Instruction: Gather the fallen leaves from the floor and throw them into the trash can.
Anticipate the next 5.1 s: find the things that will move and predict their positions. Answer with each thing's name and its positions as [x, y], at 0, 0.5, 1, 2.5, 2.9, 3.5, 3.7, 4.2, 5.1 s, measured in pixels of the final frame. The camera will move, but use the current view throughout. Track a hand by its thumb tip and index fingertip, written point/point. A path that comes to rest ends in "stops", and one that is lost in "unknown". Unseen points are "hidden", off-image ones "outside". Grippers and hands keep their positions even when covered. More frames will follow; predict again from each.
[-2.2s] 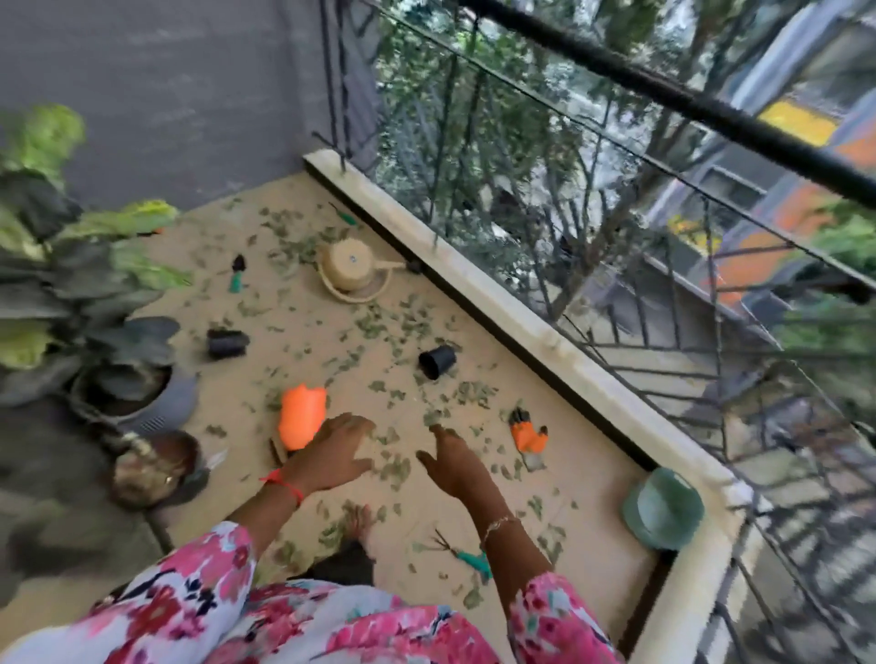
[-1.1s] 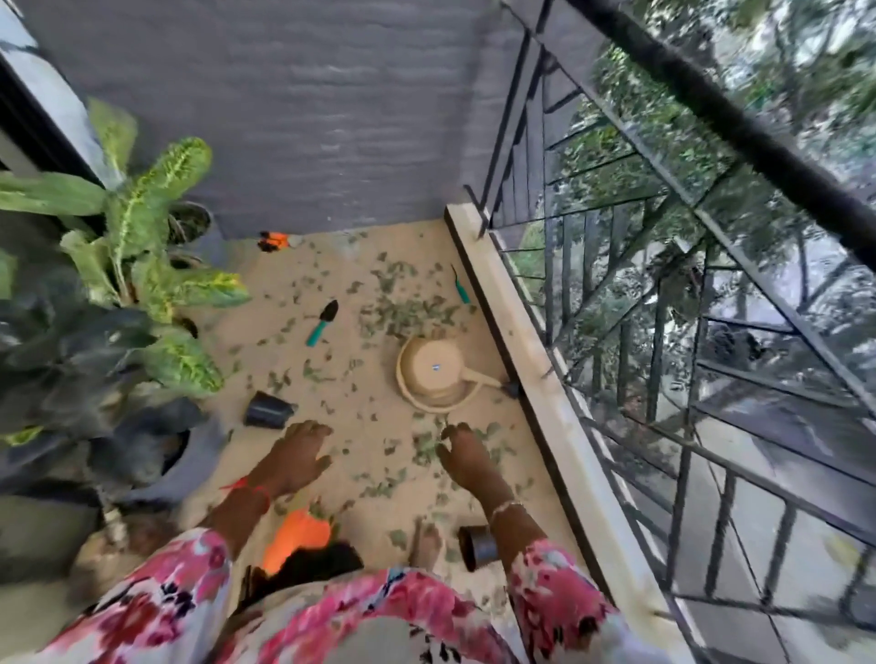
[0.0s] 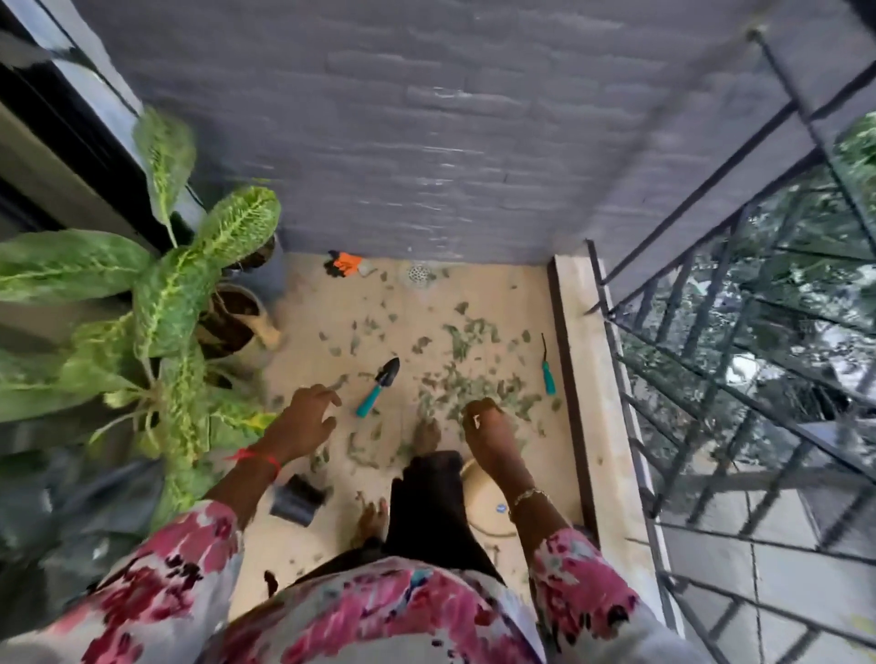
handful of green leaves: hidden hidden hidden [396, 290] [397, 317] [380, 325] [375, 326] [392, 326] [457, 334]
left hand: [329, 420]/[334, 404] [386, 316]/[383, 301] [403, 302]/[392, 284] [400, 290]/[403, 284] [400, 303]/[406, 303] [375, 310]/[375, 301] [368, 305]/[364, 295] [393, 313]/[395, 306] [461, 307]/[465, 303]
right hand: [469, 420]/[465, 420] [455, 307]/[463, 307] [431, 296]/[443, 289] [410, 293]/[413, 285] [407, 312]/[403, 306] [389, 317]/[391, 305] [384, 319]/[386, 307] [395, 314]/[398, 306] [492, 322]/[494, 321]

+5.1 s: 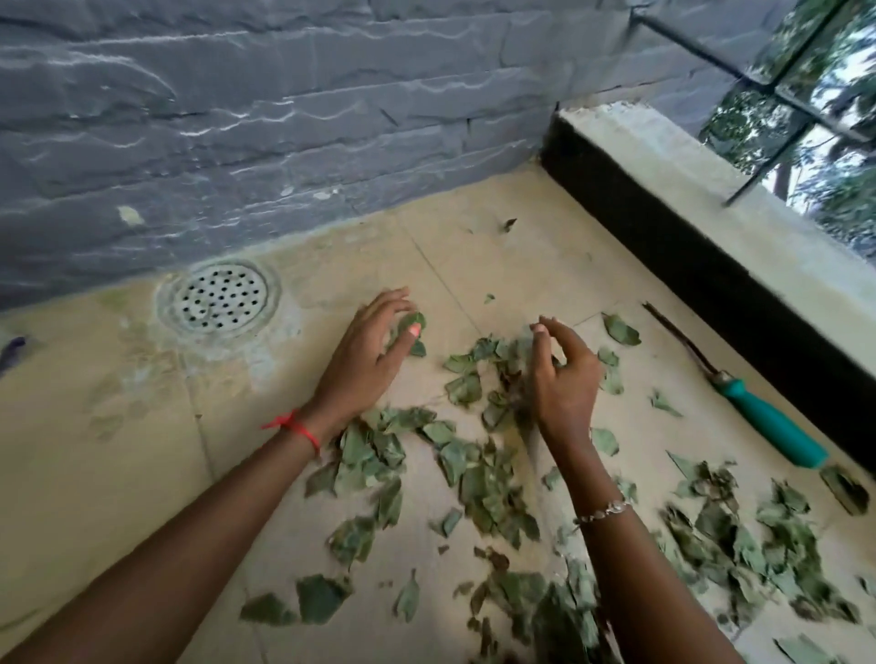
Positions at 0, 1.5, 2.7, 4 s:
handful of green leaves: [445, 418] [443, 419] [393, 490] [383, 482]
left hand: [416, 325]/[419, 309] [456, 330]/[464, 314] [346, 429]/[347, 388] [316, 472]/[305, 419]
right hand: [539, 325]/[535, 319] [502, 339]/[493, 315] [433, 389]/[412, 396] [375, 491]/[439, 417]

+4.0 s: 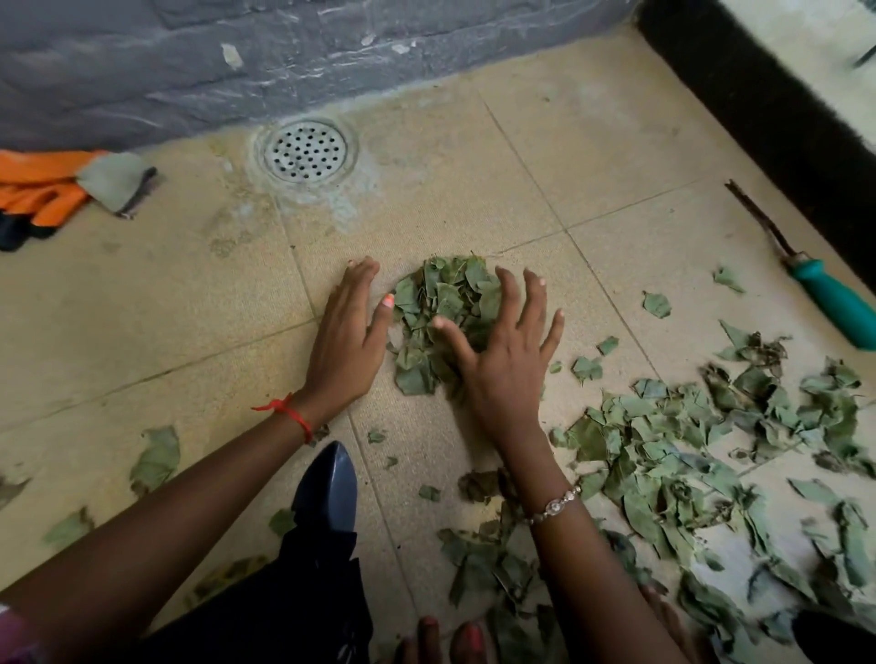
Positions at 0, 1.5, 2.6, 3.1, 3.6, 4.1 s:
handful of green leaves: [445, 315] [395, 335] [393, 334] [402, 340] [409, 340] [416, 335]
left hand: [388, 298]/[378, 260] [400, 290]/[394, 271] [390, 314]/[408, 291] [403, 323]/[420, 297] [392, 307]/[424, 285] [419, 308]/[448, 304]
right hand: [439, 314]/[500, 264] [427, 241]/[424, 221] [396, 353]/[421, 292] [426, 333]/[453, 297] [434, 321]/[405, 309] [442, 293]/[422, 277]

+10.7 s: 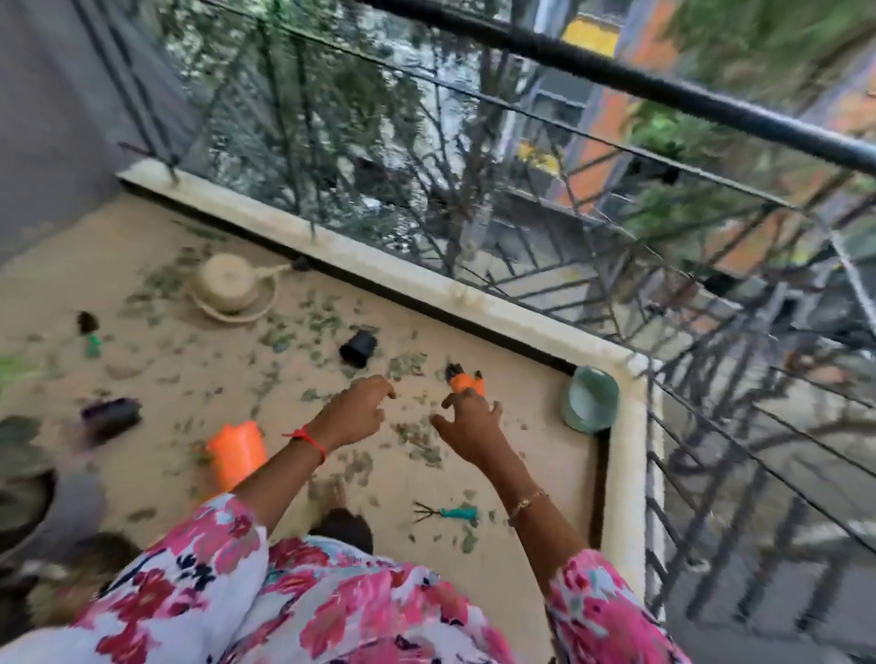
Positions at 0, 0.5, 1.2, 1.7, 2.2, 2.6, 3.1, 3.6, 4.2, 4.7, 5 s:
left hand: [382, 403]/[393, 388] [255, 308]/[254, 279] [142, 219]/[124, 206] [71, 158]/[50, 150] outside outside [9, 42]/[24, 42] [28, 71]/[60, 81] [29, 135]/[60, 145] [111, 229]/[145, 241] [141, 257]/[168, 260]
right hand: [433, 414]/[445, 406] [275, 296]/[290, 295] [152, 194]/[157, 190] [80, 146]/[86, 145] outside/[1, 114] outside/[6, 102] [35, 49]/[49, 63] [34, 81]/[26, 85] [8, 145]/[18, 165] [102, 241]/[128, 250] [146, 265]/[160, 271]

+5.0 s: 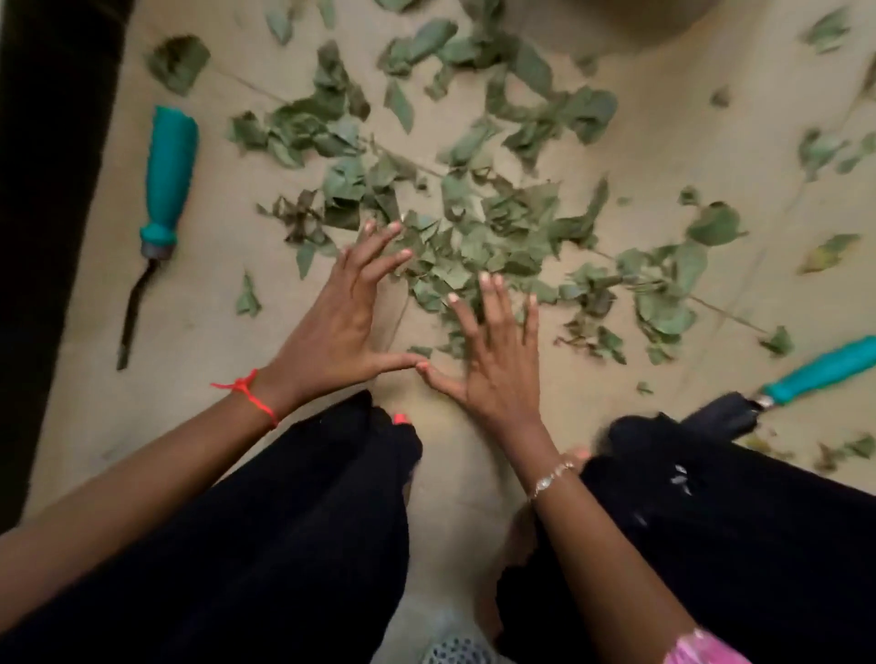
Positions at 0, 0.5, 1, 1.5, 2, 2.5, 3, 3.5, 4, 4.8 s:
large pile of green leaves: [458, 219] [436, 157] [436, 134] [433, 125] [438, 144] [444, 112] [446, 85] [416, 90] [403, 98] [438, 109]
left hand: [437, 355]/[418, 247] [404, 272]/[390, 213] [374, 243]/[352, 188] [371, 251]/[318, 185] [275, 206]/[273, 154] [300, 86]/[224, 9] outside outside [374, 1]/outside [399, 16]/outside
right hand: [421, 353]/[463, 281] [397, 210]/[491, 144] [409, 202]/[465, 135] [425, 210]/[471, 157] [308, 330]/[317, 242] [341, 171]/[400, 70] [364, 120]/[425, 27] [469, 6]/outside [395, 9]/outside [614, 82]/[609, 56]

